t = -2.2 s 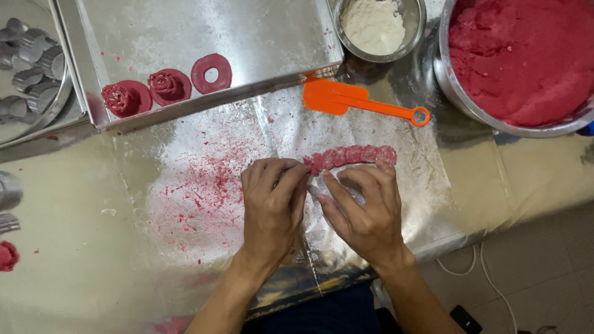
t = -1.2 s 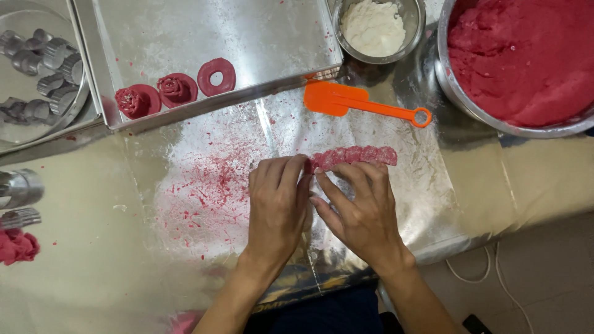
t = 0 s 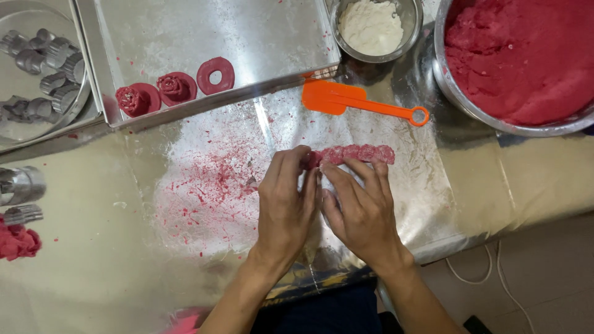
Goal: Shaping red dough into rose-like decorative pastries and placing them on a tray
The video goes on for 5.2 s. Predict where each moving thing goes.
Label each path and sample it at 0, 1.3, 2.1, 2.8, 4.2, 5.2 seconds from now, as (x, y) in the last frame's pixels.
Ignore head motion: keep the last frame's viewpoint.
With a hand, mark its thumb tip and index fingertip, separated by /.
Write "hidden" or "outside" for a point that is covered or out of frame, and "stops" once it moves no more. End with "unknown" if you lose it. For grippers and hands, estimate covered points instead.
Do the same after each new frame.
red dough petal strip / rose: (349, 154) (360, 154) (366, 152) (363, 152) (372, 151) (373, 152)
left hand: (316, 169)/(313, 150) (321, 172)/(330, 153) (332, 162)/(338, 144) (333, 164)/(331, 142) (349, 165)/(365, 160) (354, 157)/(360, 155)
right hand: (326, 188)/(323, 170) (353, 180)/(339, 166) (355, 183)/(344, 162) (353, 185)/(345, 163) (384, 176)/(374, 164) (386, 176)/(370, 158)

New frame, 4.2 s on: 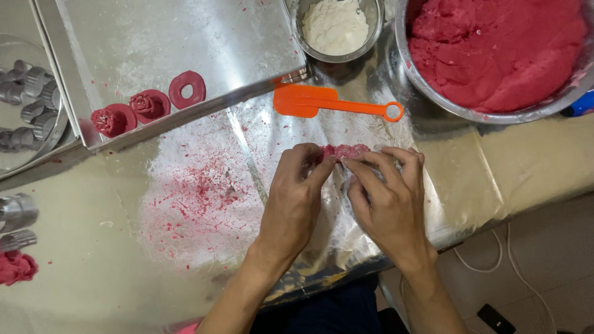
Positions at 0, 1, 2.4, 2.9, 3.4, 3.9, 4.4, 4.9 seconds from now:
red dough petal strip / rose: (342, 152) (342, 153) (354, 152) (351, 152) (358, 152) (364, 151) (368, 152) (371, 154)
left hand: (318, 168)/(335, 162) (323, 160)/(328, 157) (340, 160)/(354, 150) (342, 164)/(350, 157) (351, 157)/(356, 150) (357, 163)/(365, 153) (361, 158)/(358, 151) (358, 159)/(364, 154)
right hand: (357, 176)/(345, 164) (358, 175)/(339, 159) (375, 174)/(356, 159) (379, 169)/(361, 154) (387, 166)/(368, 154) (392, 166)/(375, 155) (396, 168)/(377, 159) (403, 169)/(381, 162)

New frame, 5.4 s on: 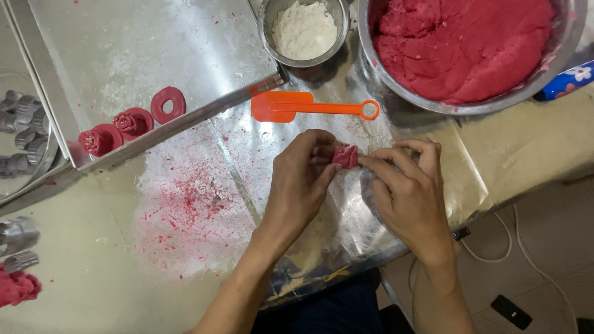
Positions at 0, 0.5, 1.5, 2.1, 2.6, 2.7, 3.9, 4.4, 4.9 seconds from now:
red dough petal strip / rose: (345, 156) (348, 167) (347, 173) (347, 173) (347, 174) (348, 174) hidden hidden hidden
left hand: (341, 167)/(336, 142) (344, 184)/(345, 143) (339, 185)/(357, 143) (339, 184)/(355, 141) (336, 187)/(353, 147) (337, 186)/(354, 148) (349, 177)/(359, 186) (338, 183)/(342, 192) (133, 105)/(140, 115)
right hand: (382, 173)/(361, 162) (357, 179)/(362, 169) (359, 180)/(360, 161) (363, 181)/(358, 164) (363, 181)/(359, 163) (363, 180)/(359, 164) (393, 160)/(395, 163) (398, 160)/(394, 162) (405, 154)/(400, 159)

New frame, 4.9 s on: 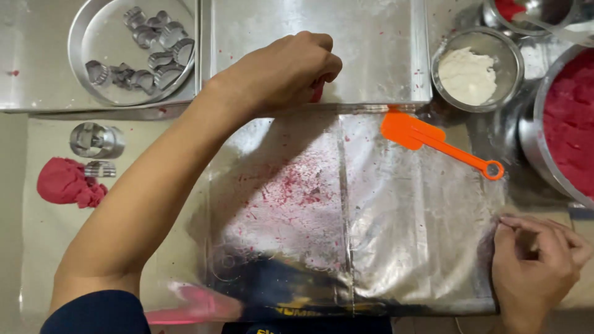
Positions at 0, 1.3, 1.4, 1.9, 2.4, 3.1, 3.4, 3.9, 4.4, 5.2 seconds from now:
left hand: (298, 76)/(301, 88) (301, 91)/(302, 99) (303, 91)/(302, 99) (301, 91)/(303, 101) (300, 91)/(303, 99) (284, 77)/(333, 62) (244, 44)/(280, 32) (304, 85)/(311, 89) (302, 89)/(308, 96) (309, 91)/(302, 96)
right hand: (510, 222)/(506, 225) (507, 220)/(505, 219) (509, 220)/(506, 218) (511, 219)/(507, 222) (512, 220)/(506, 219) (513, 219)/(506, 218) (518, 220)/(522, 208) (515, 218)/(517, 210) (512, 216)/(511, 212) (508, 217)/(506, 214)

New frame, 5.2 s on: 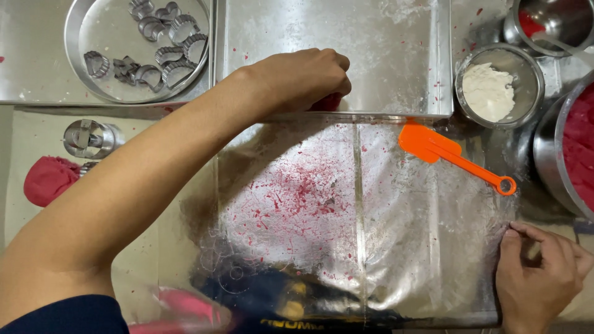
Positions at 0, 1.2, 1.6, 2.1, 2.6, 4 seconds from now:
right hand: (518, 232)/(516, 229) (514, 232)/(514, 230) (515, 231)/(515, 229) (515, 231)/(515, 228) (542, 248)/(547, 249) (390, 148)/(398, 186)

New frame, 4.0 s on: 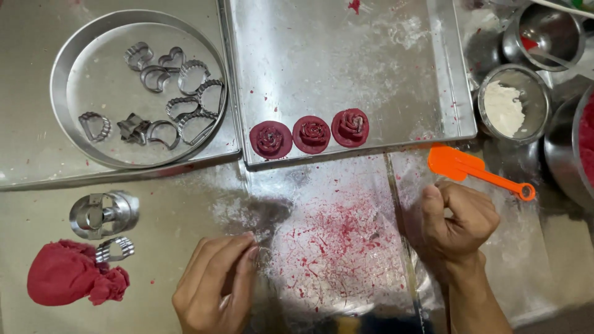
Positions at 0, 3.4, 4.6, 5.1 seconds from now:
left hand: (254, 248)/(250, 239) (207, 309)/(206, 295) (231, 291)/(219, 280) (249, 300)/(233, 311)
right hand: (436, 186)/(446, 220) (458, 220)/(446, 236) (490, 229)/(464, 229) (493, 214)/(432, 223)

